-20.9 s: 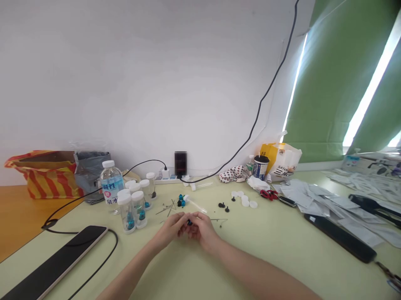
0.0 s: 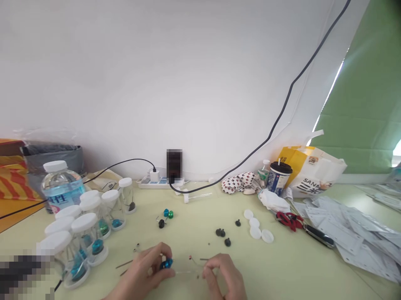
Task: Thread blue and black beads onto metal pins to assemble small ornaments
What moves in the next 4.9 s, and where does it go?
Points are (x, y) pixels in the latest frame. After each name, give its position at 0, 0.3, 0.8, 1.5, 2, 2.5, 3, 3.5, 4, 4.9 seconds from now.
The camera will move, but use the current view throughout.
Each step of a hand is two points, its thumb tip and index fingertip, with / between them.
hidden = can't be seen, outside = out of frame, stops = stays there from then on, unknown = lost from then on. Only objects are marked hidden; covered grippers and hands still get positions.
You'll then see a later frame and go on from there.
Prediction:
blue bead ornament with thin wire: (167, 264) (170, 277) (170, 287) (168, 274) (168, 276) (168, 277) (169, 277) (169, 277) (170, 277) (177, 261)
thin metal pin: (206, 259) (206, 259) (206, 259) (206, 259) (206, 259) (204, 260) (204, 257) (204, 254) (204, 253) (207, 248)
left hand: (172, 268)/(168, 264) (178, 287)/(174, 278) (180, 293)/(181, 291) (173, 258)/(171, 274) (175, 261)/(172, 276) (177, 261)/(173, 278) stops

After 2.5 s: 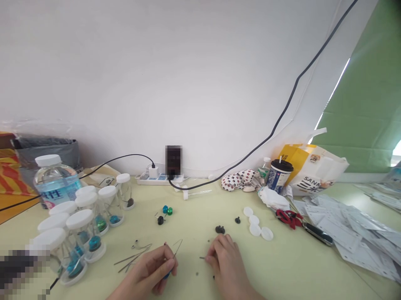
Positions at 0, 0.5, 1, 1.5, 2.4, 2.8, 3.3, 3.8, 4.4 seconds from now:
blue bead ornament with thin wire: (167, 274) (168, 275) (168, 274) (169, 274) (176, 259) stops
thin metal pin: (204, 258) (204, 255) (205, 252) (204, 251) (207, 247) stops
right hand: (211, 257)/(209, 260) (214, 253)/(209, 258) (214, 252)/(210, 258) (212, 250)/(208, 257) (211, 246)/(212, 257) (210, 245)/(211, 257) (209, 246)/(211, 257) stops

